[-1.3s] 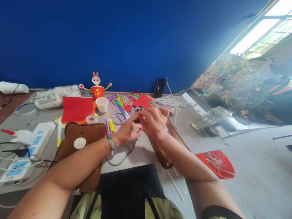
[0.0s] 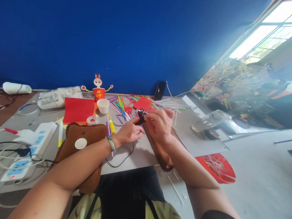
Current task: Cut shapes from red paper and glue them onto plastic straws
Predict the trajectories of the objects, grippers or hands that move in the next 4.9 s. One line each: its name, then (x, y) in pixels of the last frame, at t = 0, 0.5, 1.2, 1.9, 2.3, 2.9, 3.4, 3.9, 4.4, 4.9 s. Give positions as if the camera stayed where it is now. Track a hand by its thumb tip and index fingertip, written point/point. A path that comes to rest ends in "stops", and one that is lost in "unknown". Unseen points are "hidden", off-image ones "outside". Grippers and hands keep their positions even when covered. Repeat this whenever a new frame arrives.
black hot glue gun: (141, 116) (134, 109) (133, 107) (142, 111) (139, 114) stops
small red paper piece: (141, 133) (144, 127) (142, 124) (125, 107) (126, 107) stops
left hand: (142, 132)/(143, 133) (142, 128)/(142, 128) (141, 124)/(140, 125) (124, 107)/(123, 108) (125, 108)/(124, 109) stops

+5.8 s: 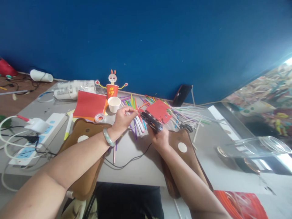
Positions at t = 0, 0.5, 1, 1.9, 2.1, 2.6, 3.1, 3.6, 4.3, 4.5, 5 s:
black hot glue gun: (152, 121) (151, 120) (152, 121) (149, 116) (147, 120) (146, 123) (147, 127) stops
red paper animal head cutout: (140, 112) (140, 112) (140, 112) (140, 112) (140, 112) (140, 112) (141, 113) (141, 107) (139, 113) (134, 110) (136, 112)
small red paper piece: (139, 111) (139, 111) (139, 111) (135, 108) (136, 109) (136, 110) (137, 110) (138, 110) (145, 118) (141, 113) (142, 114)
left hand: (137, 112)/(136, 113) (137, 112)/(137, 113) (137, 112)/(137, 113) (134, 107)/(133, 108) (135, 108)/(133, 109) (136, 110)/(134, 110) (137, 110)/(136, 111) (139, 110)/(139, 111) (144, 119)/(145, 119) (142, 113)/(141, 113) (142, 115)/(140, 116)
right hand: (148, 125)/(149, 124) (148, 125)/(149, 124) (148, 125)/(149, 124) (152, 124)/(153, 114) (151, 127)/(152, 117) (145, 130)/(150, 122) (143, 109)/(146, 108) (146, 108)/(145, 107) (141, 106)/(138, 103) (149, 100)/(149, 100) (143, 113)/(144, 114)

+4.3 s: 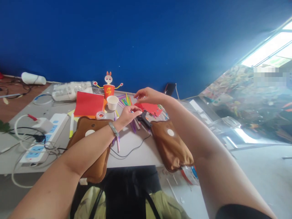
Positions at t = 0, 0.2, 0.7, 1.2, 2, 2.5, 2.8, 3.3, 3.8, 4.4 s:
red paper animal head cutout: (139, 106) (135, 103) (136, 105) (136, 105) (139, 111) (140, 112) stops
right hand: (138, 101)/(136, 99) (145, 96)/(144, 96) (140, 107)/(141, 108) (143, 105)/(144, 107) (146, 105)/(147, 108) (144, 106)/(145, 109) (143, 107)/(144, 110) (142, 107)/(143, 110) (142, 108)/(143, 111) (141, 110)/(142, 110)

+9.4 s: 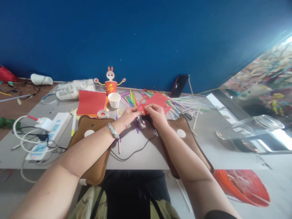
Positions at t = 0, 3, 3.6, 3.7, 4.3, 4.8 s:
red paper animal head cutout: (142, 109) (116, 74) (122, 75) (121, 75) (134, 87) (142, 98)
bunch of purple and pink straws: (119, 142) (119, 142) (122, 134) (125, 125) (133, 113) (137, 123)
left hand: (146, 111)/(145, 112) (116, 75)/(118, 75) (123, 79)/(126, 79) (123, 79)/(125, 78) (137, 93)/(138, 91) (145, 103)/(144, 104)
right hand: (144, 106)/(146, 110) (126, 144)/(131, 144) (128, 132)/(130, 137) (130, 128)/(132, 133) (129, 116)/(131, 120) (144, 109)/(145, 108)

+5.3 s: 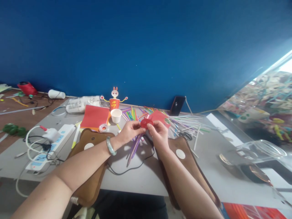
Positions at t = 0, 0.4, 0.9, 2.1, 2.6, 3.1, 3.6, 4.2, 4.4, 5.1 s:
red paper animal head cutout: (146, 123) (159, 117) (157, 119) (152, 120) stops
right hand: (148, 123)/(150, 126) (161, 117)/(163, 122) (155, 119)/(157, 122) (153, 120)/(154, 123) (153, 120)/(154, 124) (153, 120)/(155, 124) (153, 120)/(153, 124) (149, 123)/(151, 125) (150, 122)/(151, 126) (152, 122)/(154, 125)

